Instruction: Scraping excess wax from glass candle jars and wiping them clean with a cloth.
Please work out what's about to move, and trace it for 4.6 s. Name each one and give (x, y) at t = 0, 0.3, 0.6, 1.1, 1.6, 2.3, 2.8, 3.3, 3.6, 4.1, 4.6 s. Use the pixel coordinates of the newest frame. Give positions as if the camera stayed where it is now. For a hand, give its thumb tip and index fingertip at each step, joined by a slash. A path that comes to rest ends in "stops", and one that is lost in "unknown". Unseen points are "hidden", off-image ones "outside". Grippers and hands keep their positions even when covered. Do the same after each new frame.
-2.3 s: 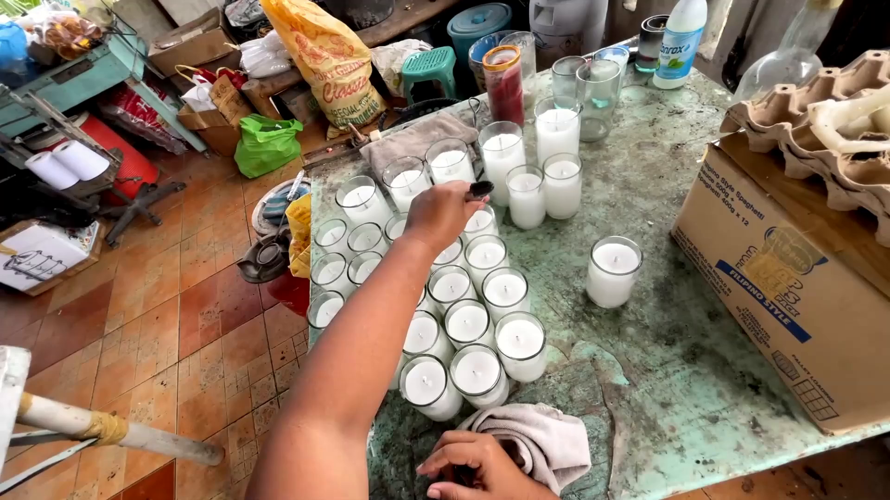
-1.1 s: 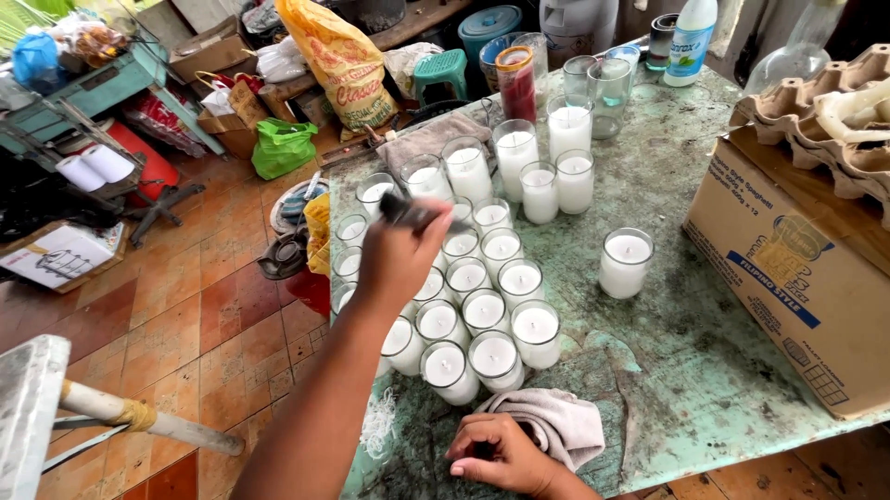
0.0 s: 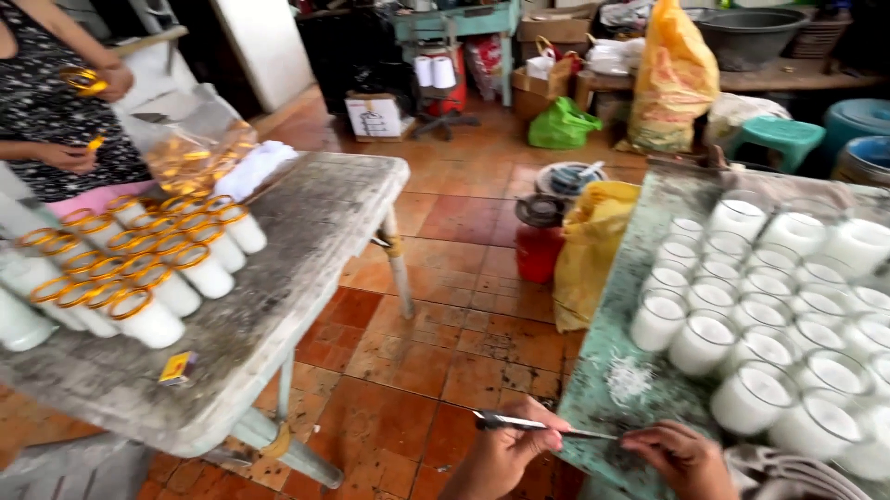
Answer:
black-handled knife: (542, 426) (519, 411) (575, 444) (563, 415) (564, 420) (583, 420) (616, 432) (620, 437) (622, 440) (625, 445) (633, 447)
white candle in glass jar: outside outside outside outside outside (700, 450) (707, 455) (704, 458) (700, 458) stops
left hand: (553, 430)/(563, 428) (533, 412)/(540, 407) (595, 455)/(604, 442) (569, 408)/(574, 402) (578, 420)/(578, 413) (614, 426)/(596, 410) (643, 421)/(655, 417) (644, 424)/(659, 421) (643, 426)/(660, 422) (646, 428)/(667, 431) (657, 433)/(674, 436)
right hand: (631, 451)/(626, 441) (631, 435)/(658, 364) (637, 469)/(623, 459) outside outside (661, 461)/(711, 428) (658, 452)/(714, 421) (654, 454)/(714, 423) (655, 453)/(714, 425) (654, 450)/(706, 424) (653, 454)/(703, 422)

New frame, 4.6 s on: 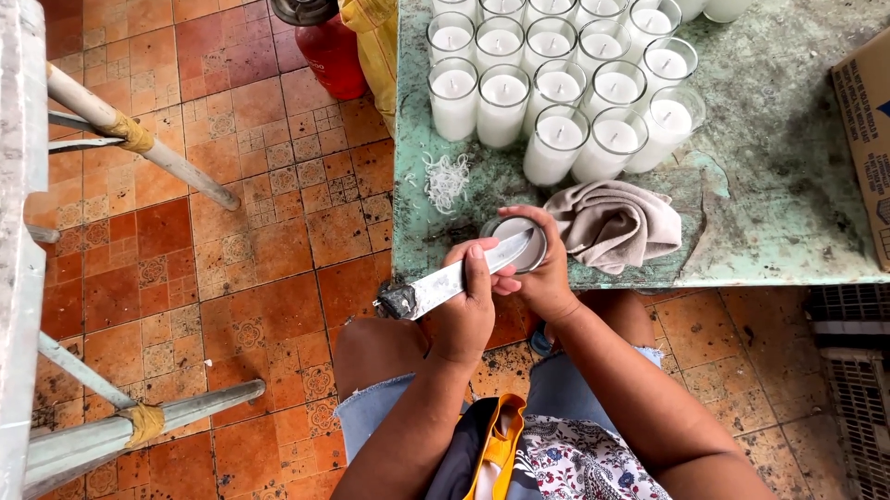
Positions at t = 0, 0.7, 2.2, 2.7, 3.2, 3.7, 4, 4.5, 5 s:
black-handled knife: (456, 275) (468, 282) (338, 273) (335, 276) (375, 270) (387, 270) (389, 269) (436, 261) (448, 263)
white candle in glass jar: (516, 244) (513, 244) (504, 230) (504, 230) (504, 230) (504, 230) (504, 230) (519, 230) (516, 237)
left hand: (473, 251)/(491, 241) (486, 257)/(502, 250) (344, 251)/(368, 231) (334, 254)/(360, 233) (389, 252)/(399, 241) (394, 253)/(411, 237) (402, 248)/(415, 233) (459, 237)/(470, 221) (466, 238)/(479, 224)
right hand: (480, 265)/(514, 211) (480, 274)/(504, 212) (507, 232)/(502, 216) (467, 171)/(468, 167) (505, 266)/(523, 164) (518, 263)/(541, 165) (485, 262)/(544, 171) (479, 251)/(526, 195) (477, 259)/(519, 199)

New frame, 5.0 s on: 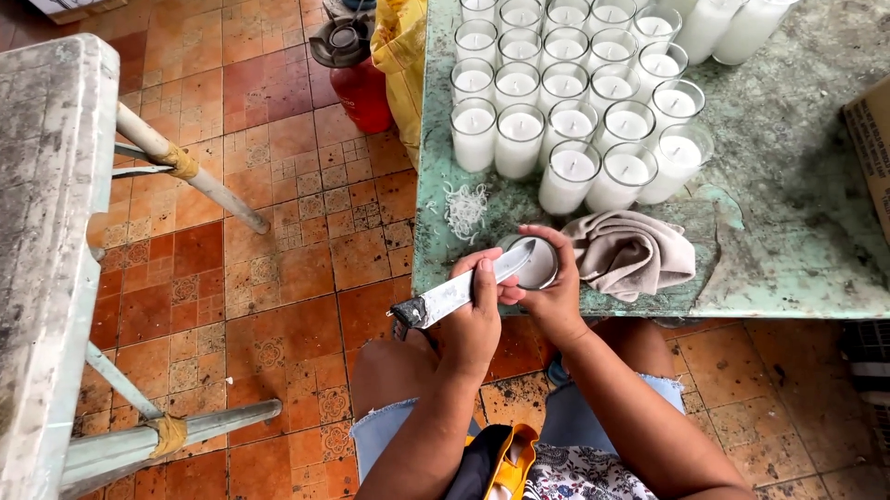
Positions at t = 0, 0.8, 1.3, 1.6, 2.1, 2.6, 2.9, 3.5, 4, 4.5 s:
black-handled knife: (464, 287) (468, 288) (471, 294) (472, 294) (471, 295) (478, 281) (475, 290) (477, 298) stops
left hand: (482, 264)/(494, 252) (487, 263)/(502, 256) (488, 271)/(502, 261) (493, 271)/(507, 262) (497, 274)/(511, 270) (499, 260)/(514, 251) (493, 265)/(505, 251) (493, 273)/(506, 261) (502, 272)/(515, 262) (505, 273)/(518, 265)
right hand: (492, 285)/(533, 229) (492, 289)/(526, 234) (495, 289)/(524, 236) (495, 296)/(518, 238) (498, 303)/(511, 240) (520, 291)/(513, 220) (508, 296)/(531, 223) (502, 293)/(526, 234) stops

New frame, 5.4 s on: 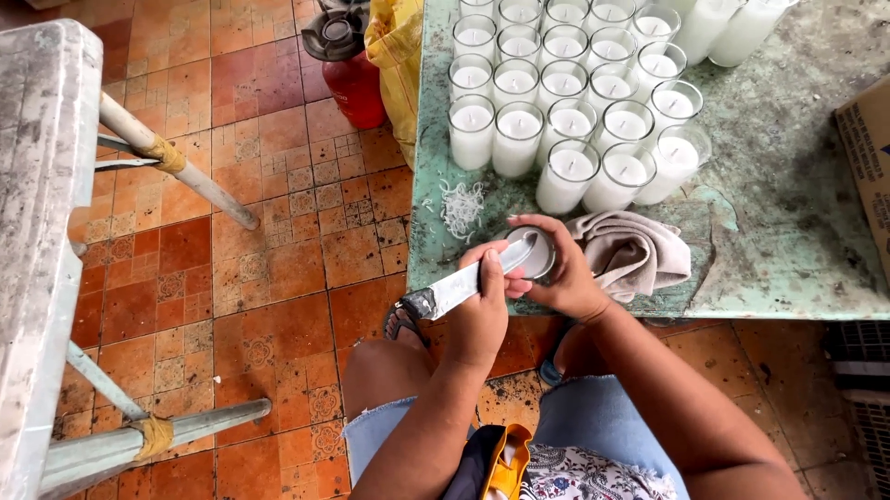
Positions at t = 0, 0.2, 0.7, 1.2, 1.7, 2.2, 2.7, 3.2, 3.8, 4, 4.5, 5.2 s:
black-handled knife: (470, 279) (471, 287) (474, 288) (476, 291) (474, 290) (469, 287) (424, 232) (345, 279) (310, 301) (298, 307) (339, 298) (378, 298)
white candle in glass jar: (526, 253) (524, 257) (523, 257) (520, 259) (517, 261) (516, 265) (515, 246) (515, 251) (473, 230) (462, 203) (506, 249) (539, 252)
left hand: (489, 256)/(500, 245) (490, 263)/(502, 250) (493, 264)/(505, 252) (498, 265)/(511, 258) (496, 269)/(511, 266) (502, 273)/(513, 271) (466, 229)/(477, 228) (360, 254)/(377, 240) (319, 278)/(334, 259) (304, 283)/(318, 264) (350, 276)/(366, 258) (395, 275)/(410, 259)
right hand: (511, 286)/(521, 216) (496, 289)/(521, 224) (496, 291)/(517, 229) (499, 297)/(513, 235) (502, 301)/(501, 241) (504, 300)/(496, 247) (506, 282)/(494, 218) (526, 248)/(527, 233) (492, 191)/(454, 214) (480, 174)/(434, 215) (484, 287)/(498, 213) (502, 279)/(554, 229)

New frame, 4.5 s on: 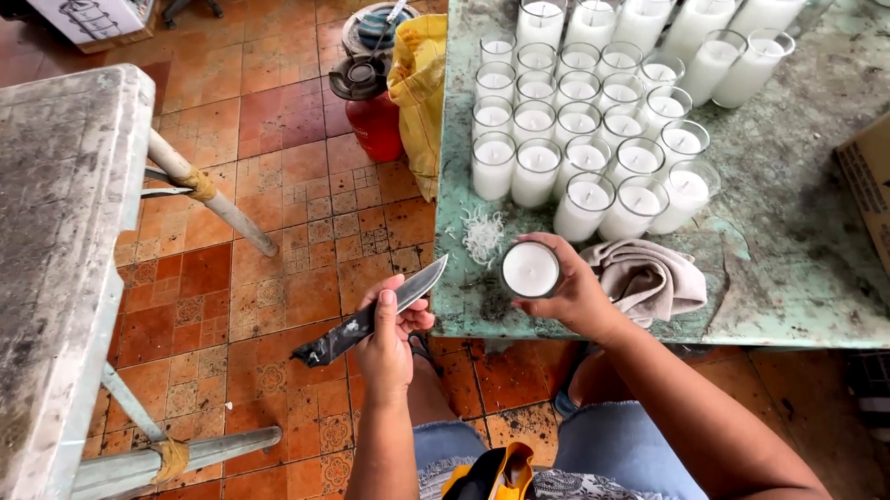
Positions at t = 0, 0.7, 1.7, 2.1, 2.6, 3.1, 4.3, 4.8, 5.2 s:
black-handled knife: (371, 315) (408, 316) (509, 287) (515, 284) (469, 265) (398, 276) (544, 285) (537, 285) (554, 282)
white candle in glass jar: (530, 271) (560, 275) (554, 278) (554, 278) (558, 279) stops
left hand: (383, 294)/(397, 279) (426, 294)/(438, 280) (561, 267)/(570, 265) (569, 265)/(577, 264) (525, 264)/(528, 258) (454, 260)/(456, 253) (588, 279)/(580, 280) stops
right hand: (509, 307)/(522, 237) (525, 301)/(574, 253) (529, 305)/(569, 257) (527, 305)/(565, 257) (541, 273)/(548, 242) (541, 239)/(527, 195) (550, 319)/(572, 218) (543, 317)/(575, 220) (533, 318)/(575, 226)

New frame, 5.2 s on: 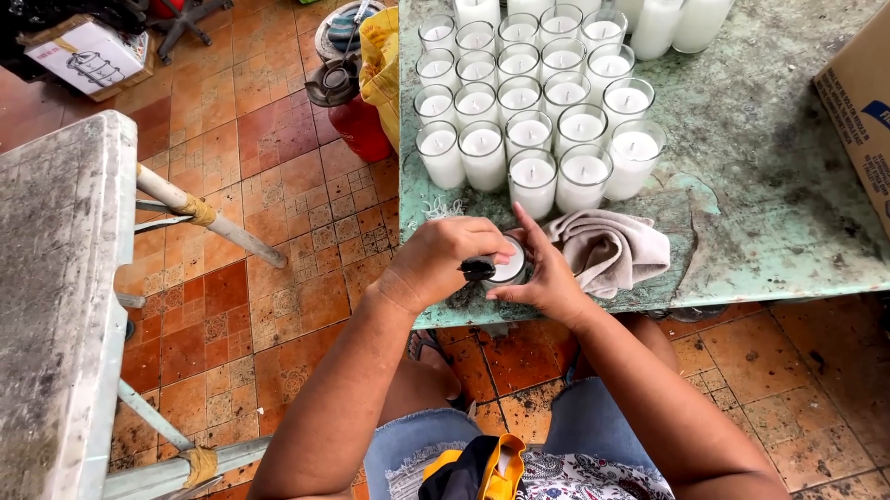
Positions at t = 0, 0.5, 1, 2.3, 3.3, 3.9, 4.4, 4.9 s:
black-handled knife: (481, 267) (506, 248) (504, 239) (387, 370) (385, 319) (412, 309) (414, 299) (421, 263)
white candle in glass jar: (503, 264) (504, 271) (504, 270) (473, 275) (473, 288) (486, 281) (481, 282) (475, 289)
left hand: (510, 258)/(504, 259) (500, 251)/(505, 249) (512, 245)/(508, 245) (426, 383)/(431, 375) (428, 302)/(434, 295) (449, 292)/(455, 288) (451, 285)/(453, 283) (442, 276)/(447, 273)
right hand: (488, 302)/(520, 205) (483, 299)/(491, 237) (482, 293)/(505, 240) (481, 378)/(483, 370) (514, 310)/(474, 271) (519, 301)/(478, 273) (509, 306)/(469, 274) (500, 313)/(465, 265)

